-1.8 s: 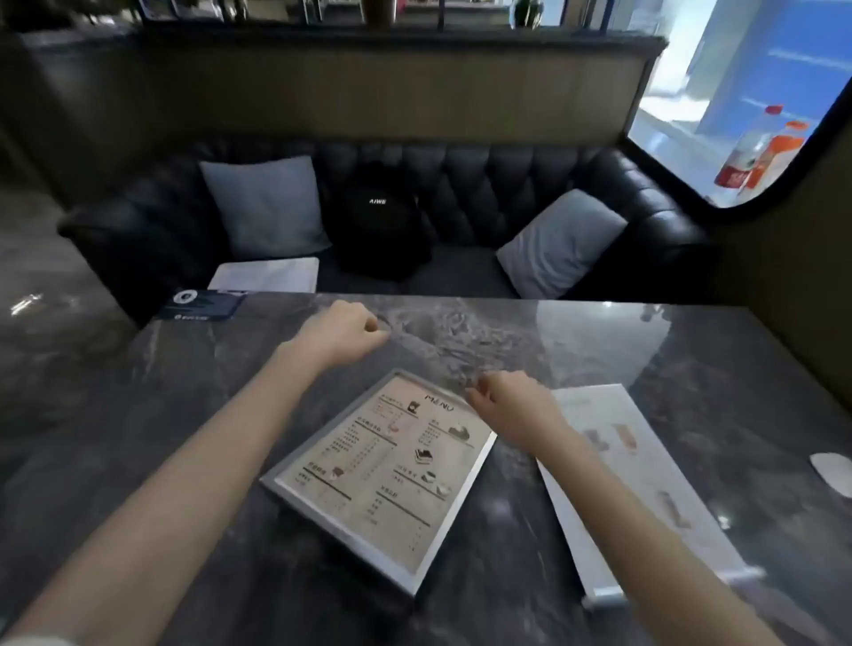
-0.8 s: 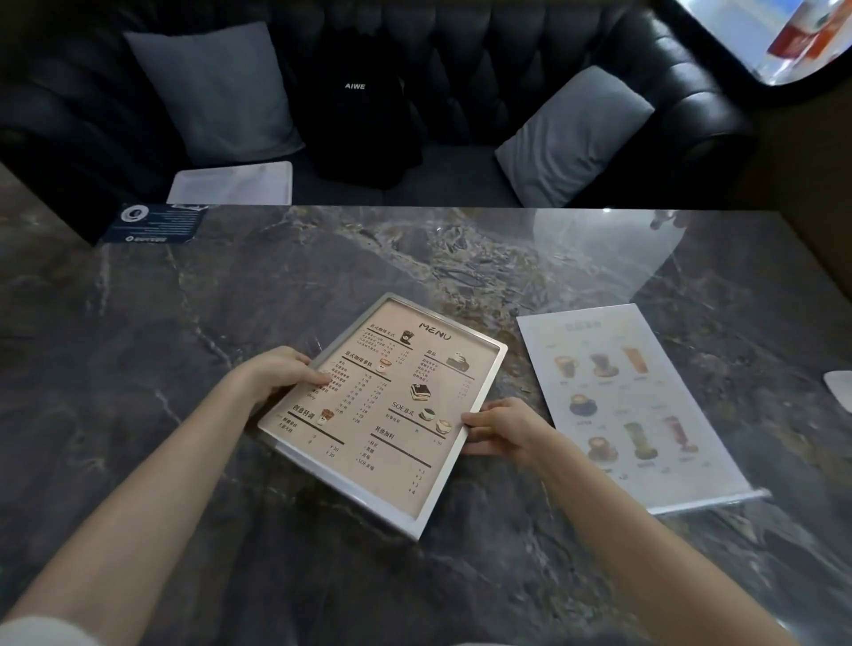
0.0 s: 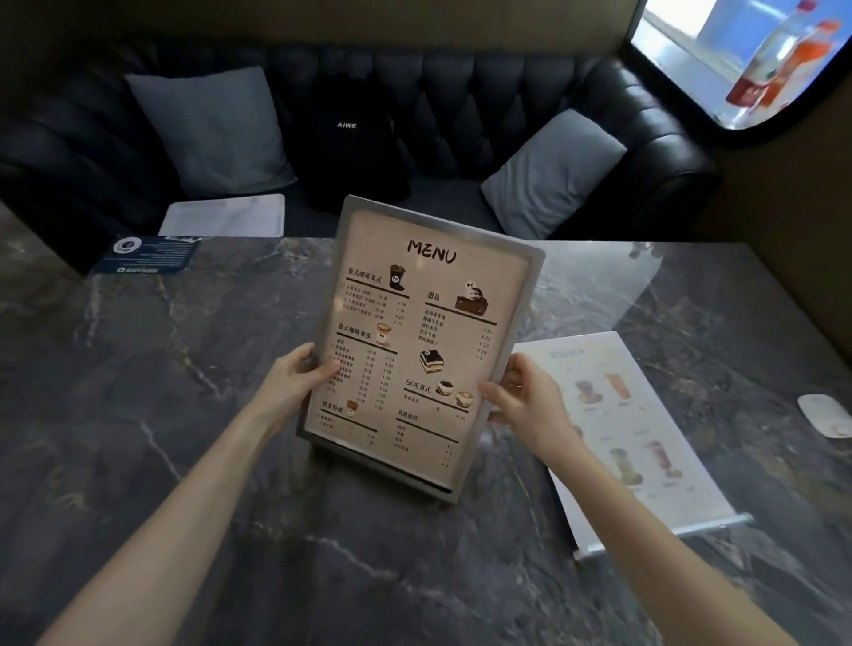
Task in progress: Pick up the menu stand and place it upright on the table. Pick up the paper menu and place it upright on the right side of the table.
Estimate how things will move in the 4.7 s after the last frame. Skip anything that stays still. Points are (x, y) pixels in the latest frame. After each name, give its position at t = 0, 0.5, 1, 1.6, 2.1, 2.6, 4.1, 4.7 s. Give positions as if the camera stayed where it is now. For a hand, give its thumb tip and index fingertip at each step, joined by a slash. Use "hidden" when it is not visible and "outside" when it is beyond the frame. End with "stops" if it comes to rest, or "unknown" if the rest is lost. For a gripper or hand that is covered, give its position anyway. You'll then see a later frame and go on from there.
metal-framed brown menu stand: (417, 349) (396, 376) (392, 382) (389, 377) (389, 377) (389, 377) hidden hidden
white paper drinks menu: (620, 437) (620, 437) (620, 437) (620, 437) (614, 434) (655, 403) outside outside
left hand: (340, 363)/(342, 354) (323, 398)/(325, 383) (321, 405)/(320, 385) (580, 458)/(567, 432) (581, 490)/(543, 466) (601, 464)/(574, 442) outside outside
right hand: (483, 384)/(486, 372) (469, 428)/(486, 431) (469, 431)/(476, 429) (675, 418)/(657, 400) (685, 492)/(686, 452) (715, 478)/(738, 446) outside outside

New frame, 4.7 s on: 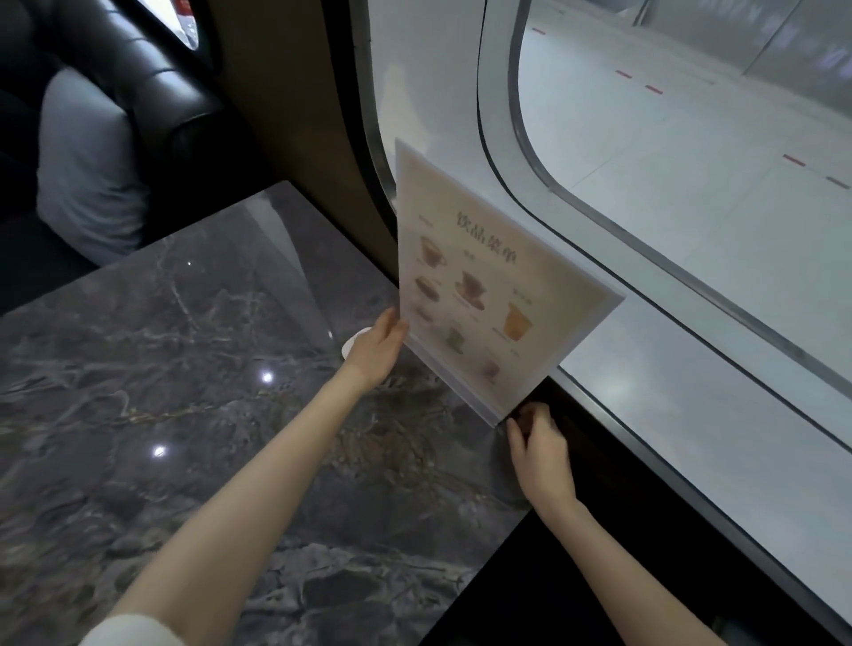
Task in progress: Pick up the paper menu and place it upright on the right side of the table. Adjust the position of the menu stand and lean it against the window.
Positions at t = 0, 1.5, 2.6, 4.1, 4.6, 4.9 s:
metal-framed brown menu stand: hidden outside outside (245, 206) (296, 192) (310, 197)
left hand: (405, 316)/(398, 307) outside outside (142, 198)/(184, 218) (216, 182)/(240, 194) (237, 186)/(258, 194)
right hand: (511, 417)/(521, 415) outside outside (298, 285)/(297, 265) (323, 263)/(323, 245) (329, 274)/(327, 256)

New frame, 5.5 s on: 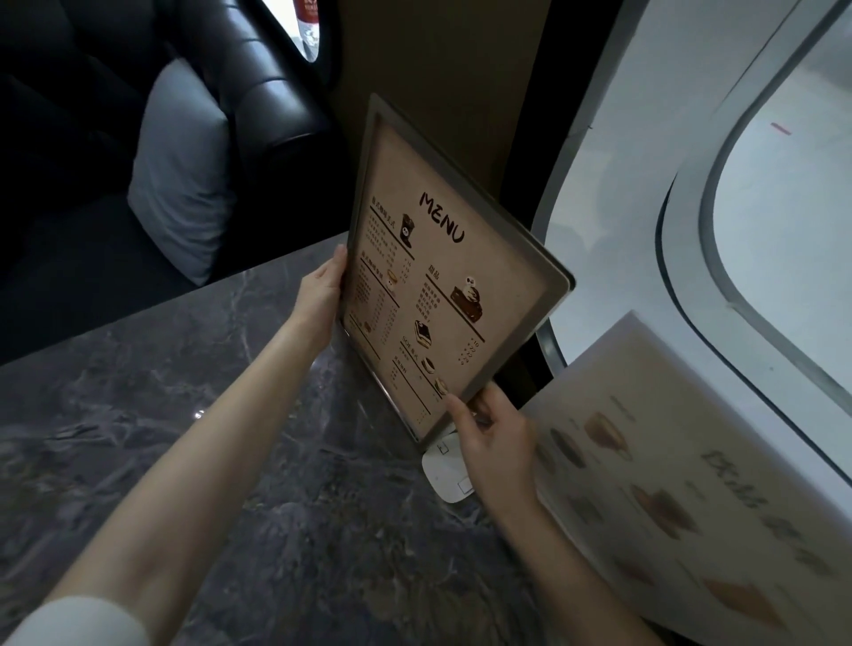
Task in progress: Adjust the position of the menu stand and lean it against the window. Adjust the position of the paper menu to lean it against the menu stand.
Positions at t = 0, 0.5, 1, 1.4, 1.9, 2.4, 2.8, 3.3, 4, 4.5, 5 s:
metal-framed brown menu stand: (431, 282) (427, 306) (428, 314) (433, 321) (435, 310) (460, 296) (470, 295) (481, 317) (506, 350) stops
white paper drinks menu: (672, 513) (672, 513) (672, 513) (672, 513) (672, 513) (672, 513) (672, 513) (672, 513) (678, 512) (639, 475) (638, 463)
left hand: (347, 246)/(371, 257) (377, 330)/(381, 360) (395, 373)/(393, 371) (386, 374)/(417, 372) (393, 375)/(416, 364) (413, 361)/(434, 350) (419, 358)/(442, 354) (442, 388)/(461, 414) (583, 560)/(519, 471) (520, 527)/(486, 471) (517, 517)/(485, 466)
right hand: (445, 400)/(448, 378) (468, 407)/(468, 382) (585, 217)/(544, 208) (527, 272)/(524, 289) (523, 256)/(528, 279) (559, 232)/(558, 257) (568, 229)/(570, 254) (603, 251)/(601, 241) (736, 375)/(710, 388) (696, 326)/(673, 338) (692, 312)/(672, 332)

